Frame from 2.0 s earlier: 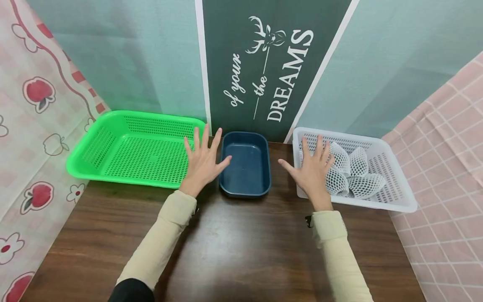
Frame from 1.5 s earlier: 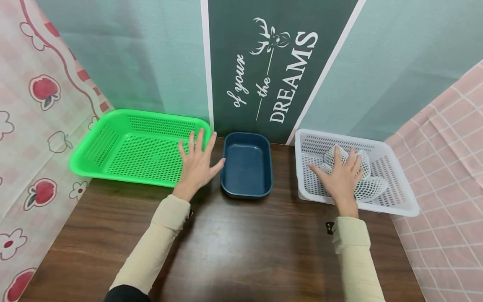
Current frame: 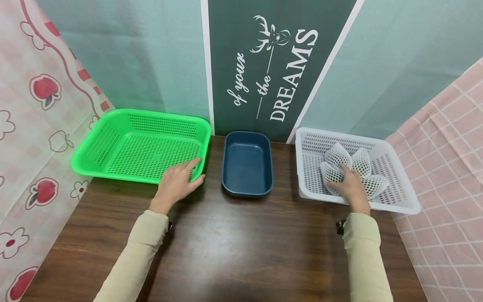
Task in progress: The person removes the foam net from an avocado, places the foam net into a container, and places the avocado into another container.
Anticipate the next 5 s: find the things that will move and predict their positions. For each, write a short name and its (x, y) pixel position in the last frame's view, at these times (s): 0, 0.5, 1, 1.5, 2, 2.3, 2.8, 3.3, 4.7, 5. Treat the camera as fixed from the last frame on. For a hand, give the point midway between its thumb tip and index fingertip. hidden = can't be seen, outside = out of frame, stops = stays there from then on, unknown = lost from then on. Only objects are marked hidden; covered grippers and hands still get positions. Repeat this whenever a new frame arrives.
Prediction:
dark green avocado: (332, 175) (333, 175) (334, 174) (332, 173) (332, 170) (333, 170) (333, 168) (331, 167) (294, 183) (287, 189)
white foam net sleeve: (331, 175) (332, 175) (333, 174) (332, 173) (331, 170) (331, 168) (331, 167) (328, 165) (291, 182) (283, 188)
right hand: (342, 175) (344, 180) (345, 181) (344, 180) (342, 173) (342, 171) (342, 170) (339, 169) (301, 187) (293, 193)

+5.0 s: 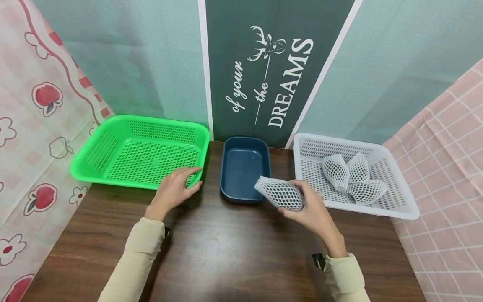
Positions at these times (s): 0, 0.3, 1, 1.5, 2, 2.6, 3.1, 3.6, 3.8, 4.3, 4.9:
dark green avocado: (285, 195) (273, 204) (259, 220) (253, 228) (254, 228) (254, 229) (255, 229) (254, 228) (252, 228) (250, 228) (247, 227)
white foam net sleeve: (281, 193) (269, 202) (255, 219) (249, 227) stops
left hand: (204, 176) (204, 178) (206, 180) (208, 184) (216, 191) (227, 206) (237, 217) (236, 224) (236, 225) (235, 229) (243, 225)
right hand: (291, 199) (279, 207) (264, 223) (257, 231) (261, 234) stops

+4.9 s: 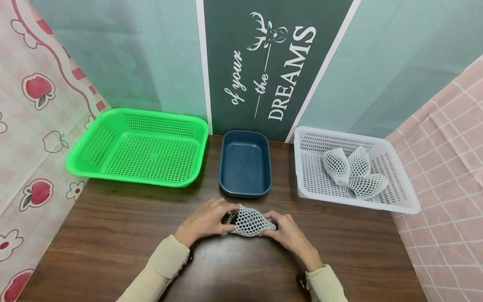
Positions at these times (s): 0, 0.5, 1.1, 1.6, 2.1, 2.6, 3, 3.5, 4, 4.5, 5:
dark green avocado: (246, 222) (242, 221) (239, 221) (234, 217) (229, 209) (227, 202) (222, 193) (213, 180) (200, 171) (193, 165) (185, 163)
white foam net sleeve: (252, 221) (251, 222) (250, 223) (249, 220) (253, 214) (259, 209) (261, 204) (263, 194) (261, 184) (261, 174) (259, 171)
left hand: (242, 220) (244, 223) (244, 224) (240, 219) (235, 212) (230, 204) (226, 195) (216, 183) (203, 172) (195, 166) (186, 164)
right hand: (264, 229) (264, 230) (265, 232) (266, 228) (270, 224) (274, 220) (278, 214) (278, 206) (275, 196) (276, 186) (273, 182)

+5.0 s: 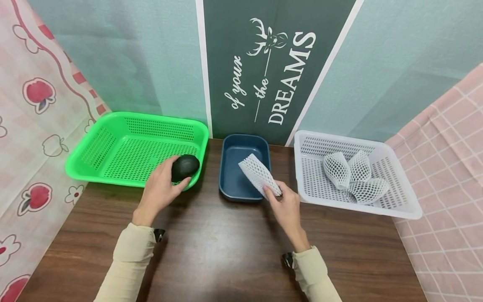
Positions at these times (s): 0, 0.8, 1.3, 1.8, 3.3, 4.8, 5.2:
white foam net sleeve: (259, 175) (250, 181) (244, 188) stops
right hand: (273, 186) (267, 186) (261, 187) (263, 184) (275, 182) (333, 169) (340, 169)

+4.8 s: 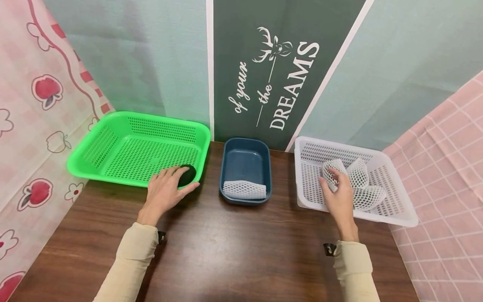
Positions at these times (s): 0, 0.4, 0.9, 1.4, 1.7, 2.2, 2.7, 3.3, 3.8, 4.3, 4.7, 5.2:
avocado in white foam net: (334, 174) (334, 173) (334, 172) (334, 171) (334, 171) (331, 173) (326, 174) (324, 175) (324, 173) (326, 166) stops
left hand: (195, 176) (195, 176) (195, 176) (196, 176) (195, 176) (197, 178) (197, 180) (197, 185) stops
right hand: (333, 175) (339, 175) (338, 172) (341, 170) (343, 170) (343, 175) (334, 176) (332, 179) (331, 176) (334, 169) (333, 169) (331, 167)

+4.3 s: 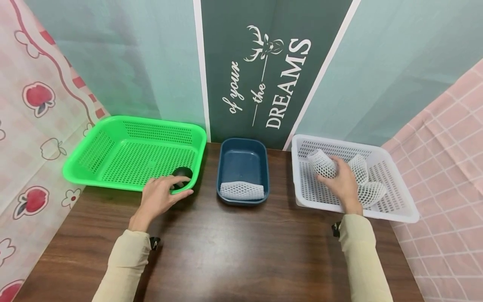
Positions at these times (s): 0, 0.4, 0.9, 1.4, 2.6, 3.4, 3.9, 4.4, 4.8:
avocado in white foam net: (323, 164) (322, 164) (320, 162) (314, 165) (287, 182) (260, 208) (250, 218) (242, 230) (242, 228)
right hand: (332, 167) (331, 167) (328, 165) (319, 166) (293, 186) (267, 210) (255, 222) (245, 233) (246, 232)

